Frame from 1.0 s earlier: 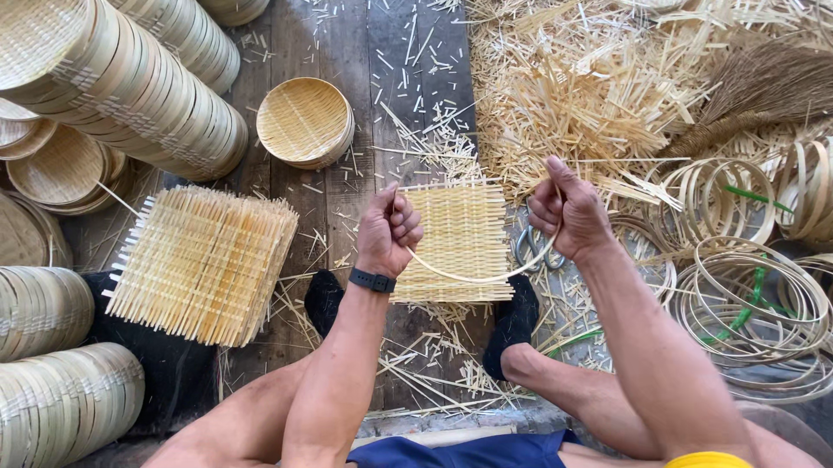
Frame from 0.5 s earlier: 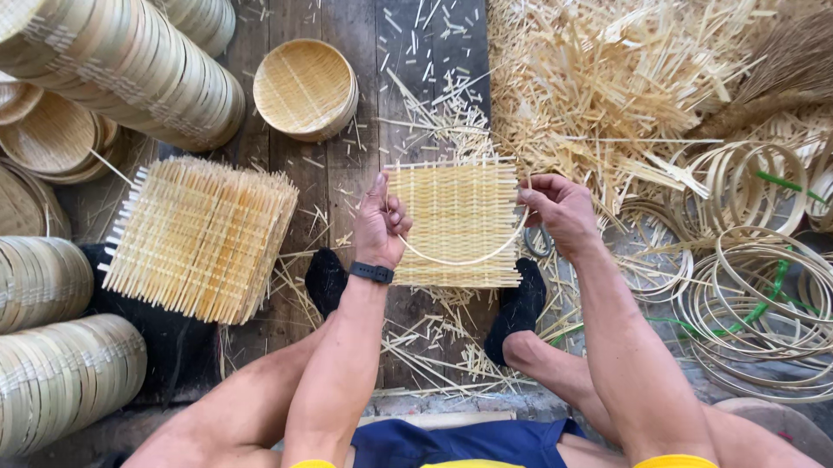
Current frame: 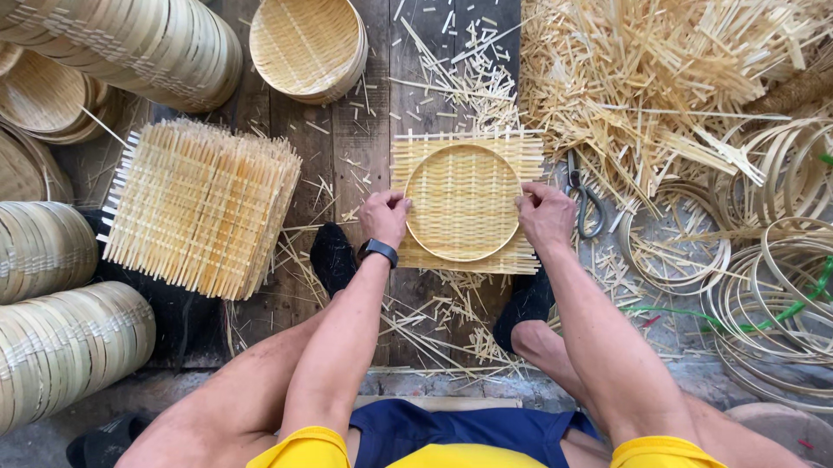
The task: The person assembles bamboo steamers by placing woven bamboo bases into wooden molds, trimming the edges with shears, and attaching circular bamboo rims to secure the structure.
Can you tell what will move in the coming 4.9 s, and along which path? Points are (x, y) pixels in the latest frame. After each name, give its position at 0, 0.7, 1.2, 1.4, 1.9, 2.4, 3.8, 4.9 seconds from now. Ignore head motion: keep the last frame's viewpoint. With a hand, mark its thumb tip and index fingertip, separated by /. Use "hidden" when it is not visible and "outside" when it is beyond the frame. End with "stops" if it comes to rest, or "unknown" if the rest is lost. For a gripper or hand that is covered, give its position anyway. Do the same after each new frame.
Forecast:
thin circular bamboo rim: (463, 202) (460, 204) (463, 207) (463, 204) (466, 207) (478, 194) (470, 208) (471, 218)
square woven bamboo mat: (466, 203) (466, 203) (466, 203) (466, 203) (468, 199) (476, 188) (467, 211) (467, 222)
left hand: (406, 200)/(401, 194) (408, 204)/(399, 197) (408, 206)/(401, 200) (408, 204)/(401, 196) (410, 204)/(405, 197) (477, 150)/(477, 141) (477, 140)/(465, 154) (422, 149)/(413, 137)
right hand: (520, 198)/(526, 184) (518, 198)/(524, 189) (520, 200)/(526, 193) (521, 199)/(526, 191) (523, 199)/(528, 194) (432, 256)/(435, 210) (494, 145)/(489, 147) (440, 152)/(457, 153)

